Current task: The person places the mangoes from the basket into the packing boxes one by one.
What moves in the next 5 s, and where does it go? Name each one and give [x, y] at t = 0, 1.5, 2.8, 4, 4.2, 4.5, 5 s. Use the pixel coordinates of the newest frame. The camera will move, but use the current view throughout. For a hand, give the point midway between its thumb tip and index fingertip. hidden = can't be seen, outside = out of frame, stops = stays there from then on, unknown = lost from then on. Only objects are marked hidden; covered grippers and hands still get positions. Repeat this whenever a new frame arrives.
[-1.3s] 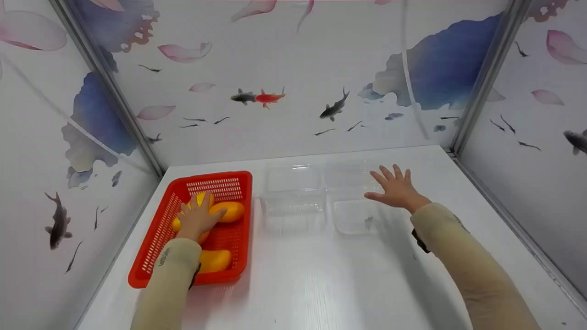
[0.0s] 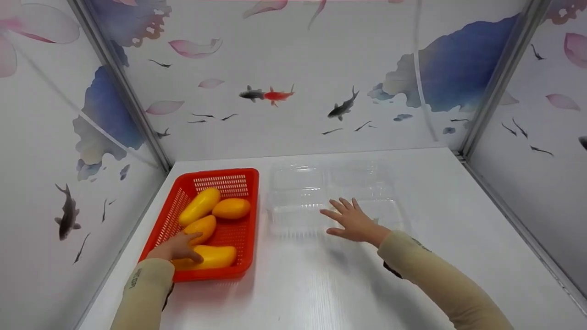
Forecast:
curved yellow mango: [211, 257] [213, 254] [248, 204] [310, 208] [314, 210] [316, 213] [314, 215]
left hand: [210, 246] [212, 255] [253, 206] [310, 212] [314, 214] [316, 217] [314, 219]

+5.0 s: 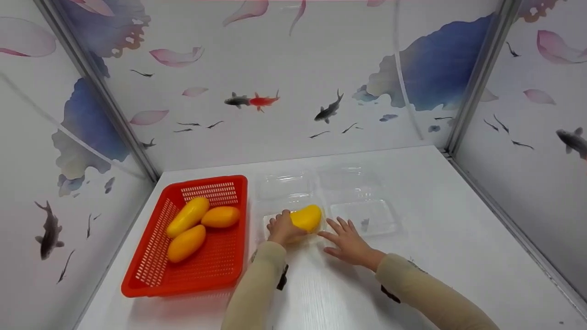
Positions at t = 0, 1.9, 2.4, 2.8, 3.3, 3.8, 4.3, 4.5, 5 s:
orange oval mango: [186, 244] hidden hidden hidden [220, 198] [258, 191] [277, 201] [278, 205] [282, 210]

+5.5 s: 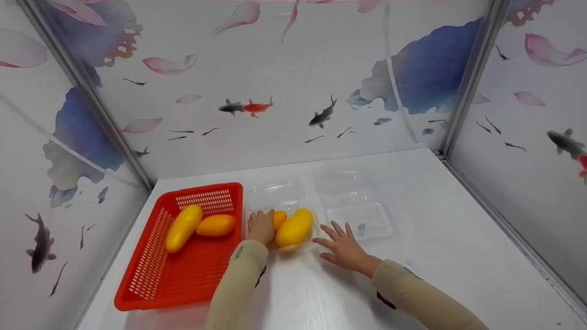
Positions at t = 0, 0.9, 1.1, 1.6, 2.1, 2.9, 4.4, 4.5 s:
orange oval mango: [277, 221] [276, 234] stops
clear plastic clamshell box: [282, 218] [282, 218] [288, 227] [287, 228] [286, 228] [289, 225] [293, 238] [292, 239]
left hand: [279, 222] [274, 245] [273, 249] [273, 251] [274, 255] [275, 256] [260, 266] [258, 264]
right hand: [321, 249] [328, 259] [329, 261] [320, 210] [317, 199] [328, 189] [334, 231] [334, 235]

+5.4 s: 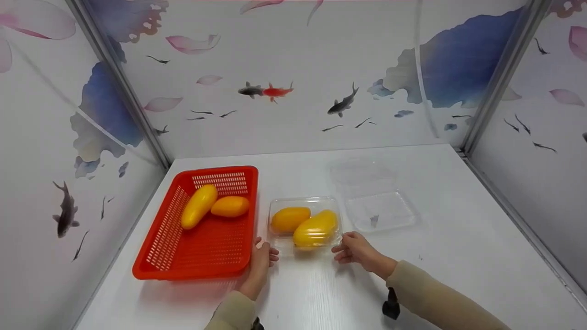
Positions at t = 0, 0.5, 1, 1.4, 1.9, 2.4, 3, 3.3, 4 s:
curved yellow mango: [316, 230] [316, 230] [316, 230] [316, 230] [318, 222] [311, 196] [306, 186] stops
orange oval mango: [291, 220] [291, 220] [291, 220] [291, 220] [291, 214] [287, 190] [283, 179] stops
clear plastic clamshell box: [305, 225] [305, 225] [304, 225] [304, 224] [305, 217] [300, 193] [296, 181] stops
left hand: [270, 241] [270, 240] [271, 241] [282, 243] [323, 248] [316, 216] [308, 202] [311, 201] [309, 208]
right hand: [345, 239] [345, 237] [345, 237] [349, 240] [364, 234] [374, 232] [382, 230] [408, 203] [426, 210]

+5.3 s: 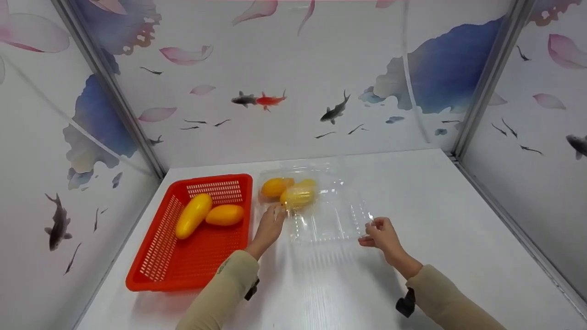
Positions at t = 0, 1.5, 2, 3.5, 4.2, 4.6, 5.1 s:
orange oval mango: [225, 215] [225, 215] [225, 215] [231, 224] [230, 210] [240, 201] [275, 209]
clear plastic clamshell box: [323, 207] [296, 233] [295, 236] stops
left hand: [286, 208] [276, 234] [261, 198] [243, 221] [240, 203] [251, 190] [290, 198]
right hand: [372, 223] [338, 244] [337, 247] stops

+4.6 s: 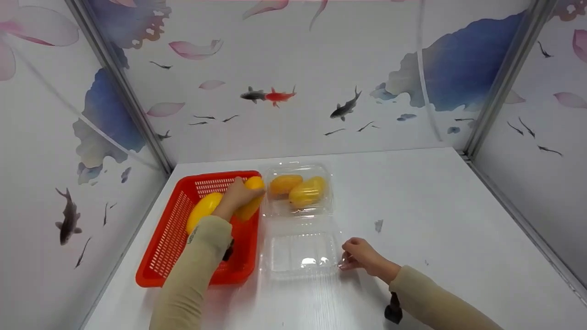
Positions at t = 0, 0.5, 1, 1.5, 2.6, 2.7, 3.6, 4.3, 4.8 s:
orange oval mango: [249, 198] [285, 208] [310, 232] [321, 249] [319, 253] stops
left hand: [261, 188] [300, 196] [324, 223] [330, 239] [317, 204] [303, 189] [217, 206] [216, 211] [219, 213]

